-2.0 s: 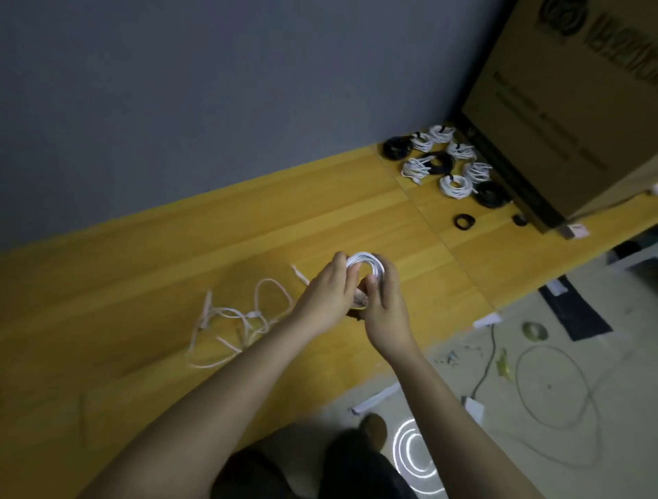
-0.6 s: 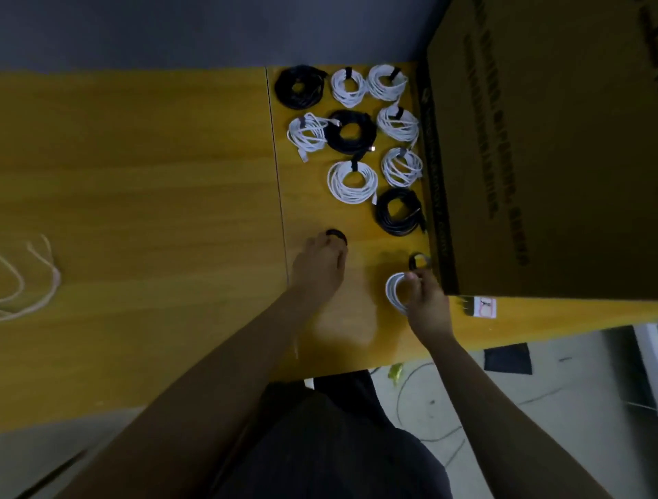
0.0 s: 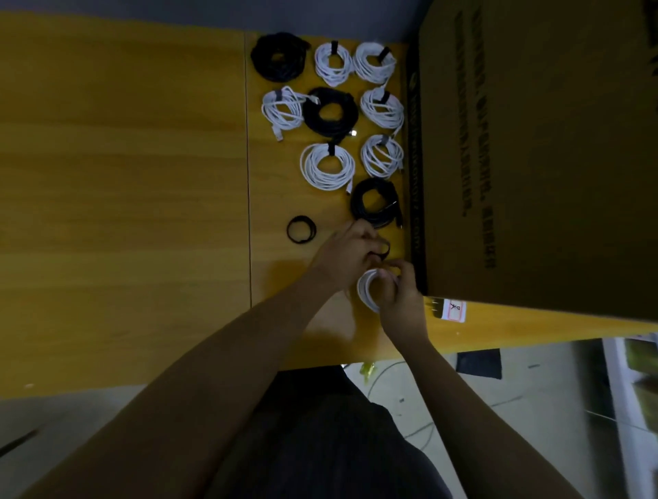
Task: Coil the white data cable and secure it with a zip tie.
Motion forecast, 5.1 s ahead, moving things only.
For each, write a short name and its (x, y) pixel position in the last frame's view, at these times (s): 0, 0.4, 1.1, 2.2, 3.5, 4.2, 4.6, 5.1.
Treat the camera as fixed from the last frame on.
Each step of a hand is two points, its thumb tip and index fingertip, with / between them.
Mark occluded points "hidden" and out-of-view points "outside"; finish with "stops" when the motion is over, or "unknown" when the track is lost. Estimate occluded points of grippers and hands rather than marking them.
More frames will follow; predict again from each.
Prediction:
coiled white data cable: (369, 290) (302, 261) (199, 262) (230, 239) (215, 229) (224, 255) (215, 254) (207, 239)
black cable tie strap: (381, 249) (314, 220) (202, 195) (238, 137) (228, 186) (243, 181) (225, 174) (258, 185)
left hand: (380, 252)/(381, 248) (304, 222)/(310, 224) (179, 158)/(224, 189) (233, 221)/(258, 146) (216, 211)/(245, 138) (220, 232)/(256, 149) (214, 227)/(240, 129) (208, 216)/(240, 178)
right hand: (384, 272)/(385, 263) (317, 232)/(304, 223) (206, 230)/(194, 221) (223, 201)/(215, 199) (215, 212)/(215, 196) (229, 212)/(248, 195) (215, 210)/(235, 175) (216, 189)/(222, 173)

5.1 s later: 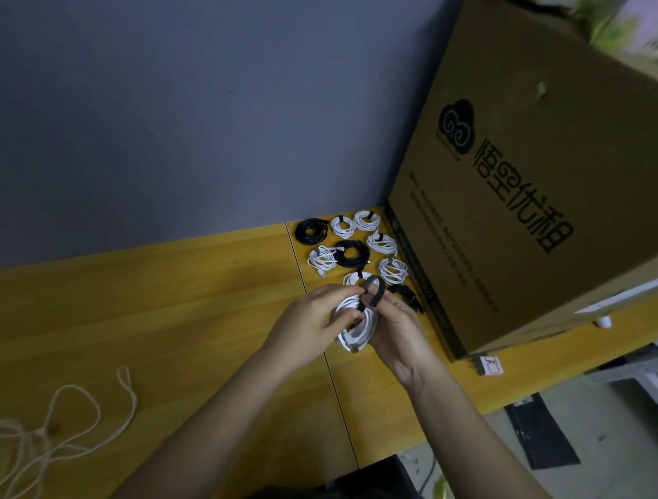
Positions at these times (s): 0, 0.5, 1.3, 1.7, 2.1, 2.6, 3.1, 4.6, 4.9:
coiled white data cable: (356, 323) (359, 326) (371, 321) (359, 318) (365, 320) (370, 320) (369, 334) (386, 308) (386, 317)
black cable tie strap: (374, 290) (368, 304) (379, 287) (365, 301) (367, 297) (370, 295) (369, 307) (373, 291) (374, 301)
left hand: (358, 309)/(367, 289) (359, 309)/(370, 294) (372, 296)/(373, 286) (360, 292)/(368, 279) (368, 302)/(370, 279) (372, 302)/(363, 277) (369, 320)/(370, 291) (352, 317)/(342, 306) (350, 331)/(351, 327)
right hand: (361, 295)/(351, 291) (370, 287)/(364, 294) (381, 278)/(374, 279) (373, 302)/(363, 281) (376, 299)/(364, 281) (381, 304)/(373, 287) (374, 319)/(372, 305) (393, 306)/(398, 299) (390, 311)/(397, 306)

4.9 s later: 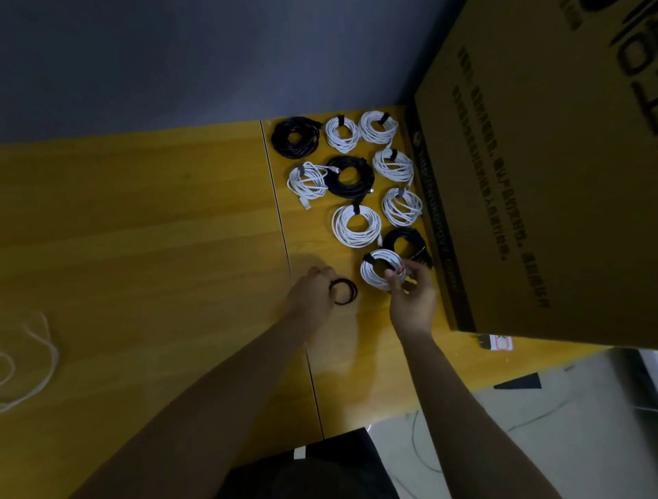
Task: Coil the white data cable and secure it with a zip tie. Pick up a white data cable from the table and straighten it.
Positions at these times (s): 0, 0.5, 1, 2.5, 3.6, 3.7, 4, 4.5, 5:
coiled white data cable: (382, 270) (368, 269) stops
black cable tie strap: (368, 259) (352, 270) (335, 290) hidden hidden hidden hidden hidden hidden
long white data cable: (29, 368) (29, 368) (29, 368) outside outside outside outside outside outside
left hand: (333, 286)/(335, 278) (286, 297)/(286, 299) outside outside unknown
right hand: (389, 269)/(400, 262) (361, 304)/(358, 292) (136, 349)/(127, 335) outside unknown

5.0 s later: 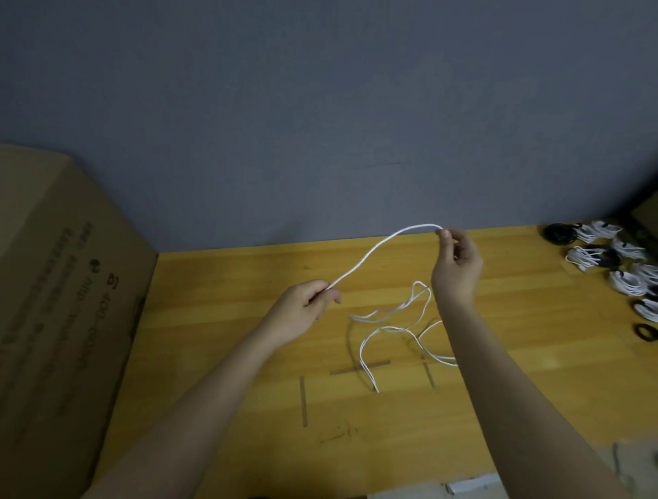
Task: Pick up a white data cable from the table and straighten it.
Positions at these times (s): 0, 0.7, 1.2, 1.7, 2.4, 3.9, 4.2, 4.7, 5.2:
long white data cable: (406, 278) (366, 308) (384, 275) (343, 324) (398, 290) (407, 163) (328, 247) (363, 315) (337, 298)
left hand: (332, 289)/(340, 303) (348, 295)/(355, 307) (366, 287)/(363, 315) (339, 280)/(335, 280) (313, 243)/(318, 267) (390, 164)/(377, 209) (344, 232)/(347, 245) (369, 318)/(349, 331) (340, 271)/(351, 286)
right hand: (447, 231)/(435, 235) (376, 298)/(365, 286) (370, 267)/(370, 284) (357, 335)/(353, 326) (423, 294)/(422, 293) (415, 153)/(420, 164) (344, 322)/(336, 305) (384, 291)/(383, 290) (343, 332)/(338, 314)

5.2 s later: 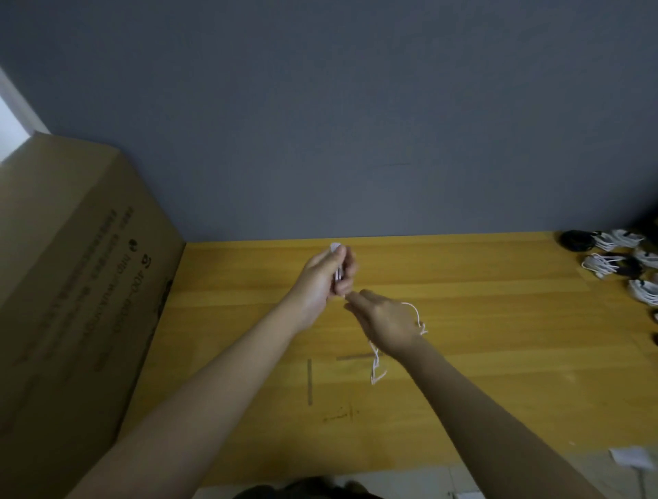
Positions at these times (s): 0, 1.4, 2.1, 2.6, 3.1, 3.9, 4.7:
long white data cable: (338, 268) (366, 243) (378, 223) (382, 201) (386, 183) (372, 263) (367, 198)
left hand: (343, 247)/(352, 259) (368, 240)/(352, 257) (376, 214)/(357, 239) (387, 206)/(375, 234) (380, 180)/(376, 210) (386, 267)/(368, 282) (369, 188)/(376, 207)
right hand: (346, 308)/(342, 292) (428, 246)/(416, 248) (414, 224)/(411, 254) (419, 199)/(426, 231) (422, 219)/(416, 219) (384, 272)/(393, 264) (385, 266)/(397, 228)

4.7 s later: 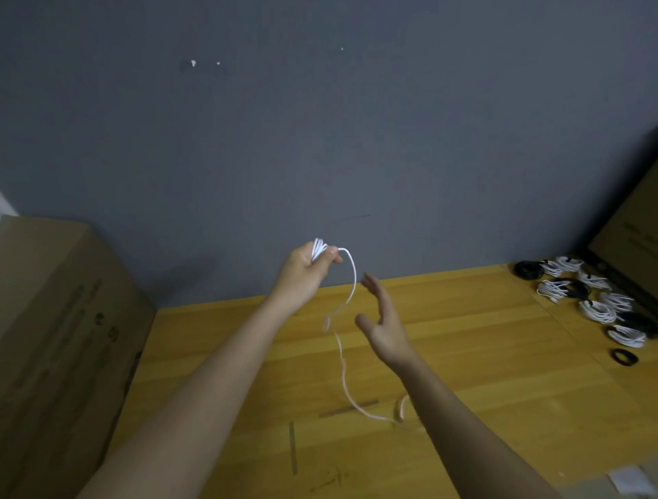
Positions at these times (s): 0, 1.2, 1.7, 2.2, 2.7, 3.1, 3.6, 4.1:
long white data cable: (329, 255) (341, 249) (304, 226) (324, 272) (308, 225) (343, 261) (304, 240) (336, 260)
left hand: (330, 246)/(338, 262) (335, 233)/(336, 257) (320, 222)/(326, 211) (344, 287)/(334, 285) (323, 223)/(306, 239) (353, 269)/(343, 284) (308, 237)/(309, 253) (331, 235)/(339, 262)
right hand: (353, 315)/(361, 278) (377, 278)/(371, 283) (356, 345)/(346, 341) (407, 266)/(397, 279) (353, 275)/(358, 307) (391, 221)/(393, 224) (356, 285)/(357, 294) (342, 274)/(343, 290)

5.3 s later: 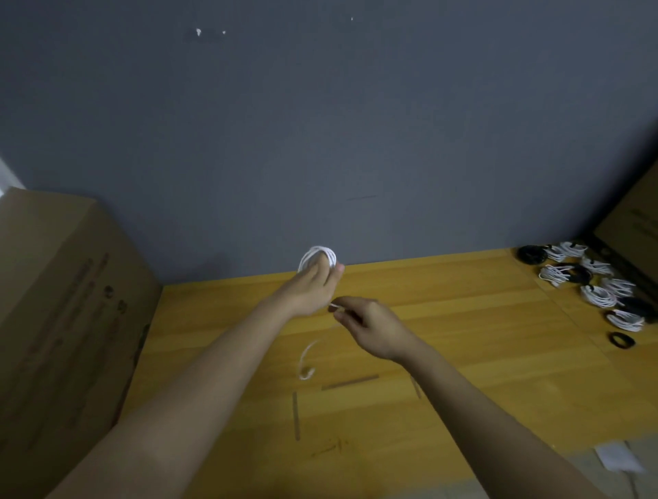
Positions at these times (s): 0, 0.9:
long white data cable: (318, 260) (318, 279)
left hand: (339, 266)/(327, 277) (341, 282)/(333, 299)
right hand: (335, 311)/(330, 313) (336, 338)/(330, 345)

